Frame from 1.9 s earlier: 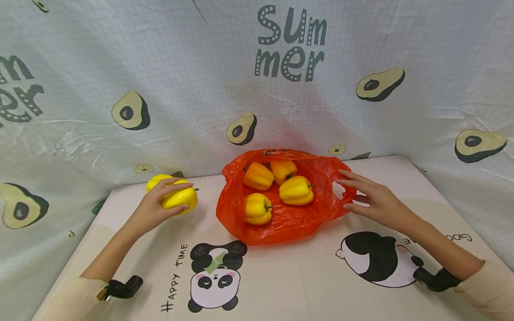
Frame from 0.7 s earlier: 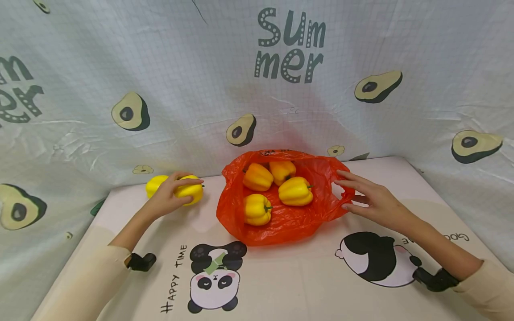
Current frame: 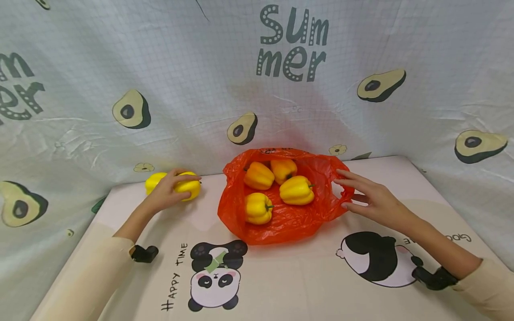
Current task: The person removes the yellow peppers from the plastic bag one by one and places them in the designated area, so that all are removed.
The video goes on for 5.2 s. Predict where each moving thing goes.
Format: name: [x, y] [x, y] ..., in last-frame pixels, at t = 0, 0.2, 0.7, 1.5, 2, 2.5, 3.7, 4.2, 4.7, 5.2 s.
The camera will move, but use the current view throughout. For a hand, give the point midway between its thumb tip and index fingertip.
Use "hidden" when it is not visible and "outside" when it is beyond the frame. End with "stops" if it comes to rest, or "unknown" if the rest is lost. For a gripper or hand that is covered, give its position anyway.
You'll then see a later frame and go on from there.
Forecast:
left hand: [192, 187] [191, 185] [193, 187] [194, 178] [198, 180] [191, 182] [192, 184] [193, 184] [195, 180] [202, 183]

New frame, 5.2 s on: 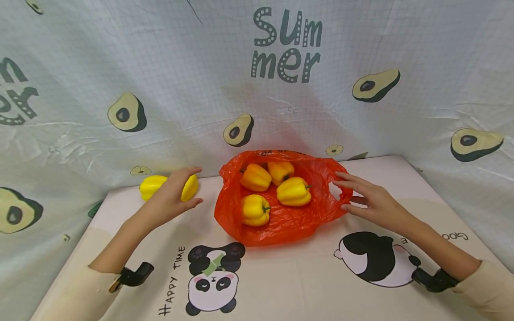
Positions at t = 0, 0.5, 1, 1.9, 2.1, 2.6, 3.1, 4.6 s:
left hand: [198, 186] [206, 186] [216, 188] [235, 201] [241, 203] [248, 199] [257, 196] [258, 204]

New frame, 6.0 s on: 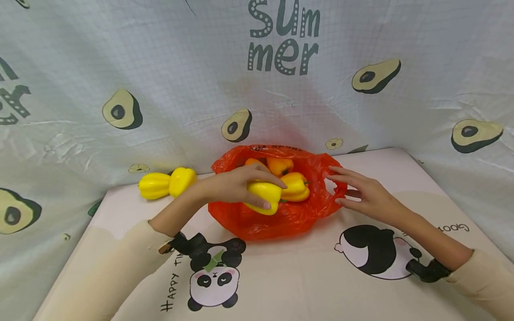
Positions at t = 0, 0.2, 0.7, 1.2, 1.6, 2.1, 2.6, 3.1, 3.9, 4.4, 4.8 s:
yellow bell pepper: [263, 197] [261, 198] [253, 199] [239, 194] [222, 189] [194, 181] [172, 181] [170, 182] [175, 184] [180, 181] [186, 178]
left hand: [275, 200] [271, 198] [263, 203] [248, 202] [230, 190] [200, 184] [177, 181] [174, 182] [180, 185] [185, 180] [187, 179]

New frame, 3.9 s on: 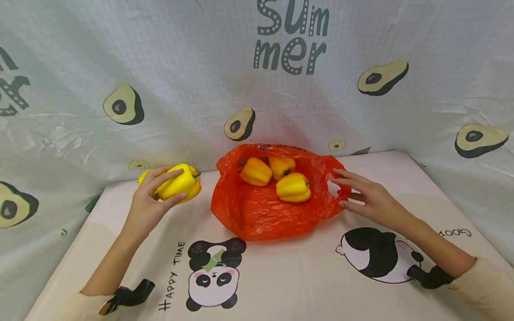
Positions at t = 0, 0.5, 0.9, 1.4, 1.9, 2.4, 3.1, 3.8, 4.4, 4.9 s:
yellow bell pepper: [177, 183] [183, 179] [190, 177] [192, 176] [198, 178] [198, 182] [195, 185] [198, 182] [192, 184] [192, 184]
left hand: [181, 184] [187, 179] [189, 177] [191, 178] [199, 179] [198, 181] [190, 186] [193, 184] [199, 167] [220, 160]

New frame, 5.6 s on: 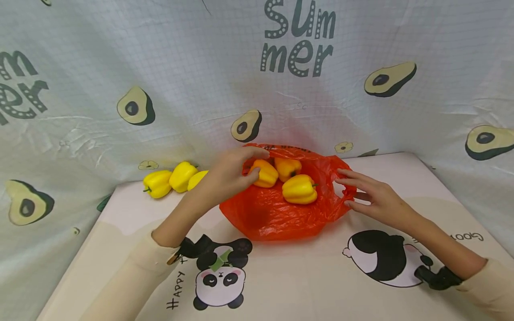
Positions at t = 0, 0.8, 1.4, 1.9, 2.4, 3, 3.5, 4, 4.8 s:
yellow bell pepper: [300, 189] [300, 189] [300, 189] [300, 189] [300, 190] [304, 191] [304, 192] [307, 196] [308, 179]
left hand: [260, 164] [282, 161] [298, 164] [301, 178] [306, 180] [312, 186] [312, 187] [315, 192] [317, 186]
right hand: [337, 193] [335, 191] [337, 188] [333, 187] [330, 186] [330, 186] [330, 185] [332, 188] [333, 189]

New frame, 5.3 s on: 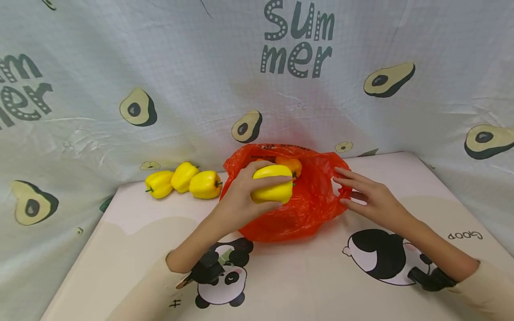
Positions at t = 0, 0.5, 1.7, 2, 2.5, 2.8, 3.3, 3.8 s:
yellow bell pepper: [272, 185] [233, 200] [192, 206] [184, 204] [175, 202] [169, 202] [164, 203] [161, 204]
left hand: [283, 194] [242, 204] [199, 209] [194, 207] [184, 203] [176, 202] [170, 204] [167, 205]

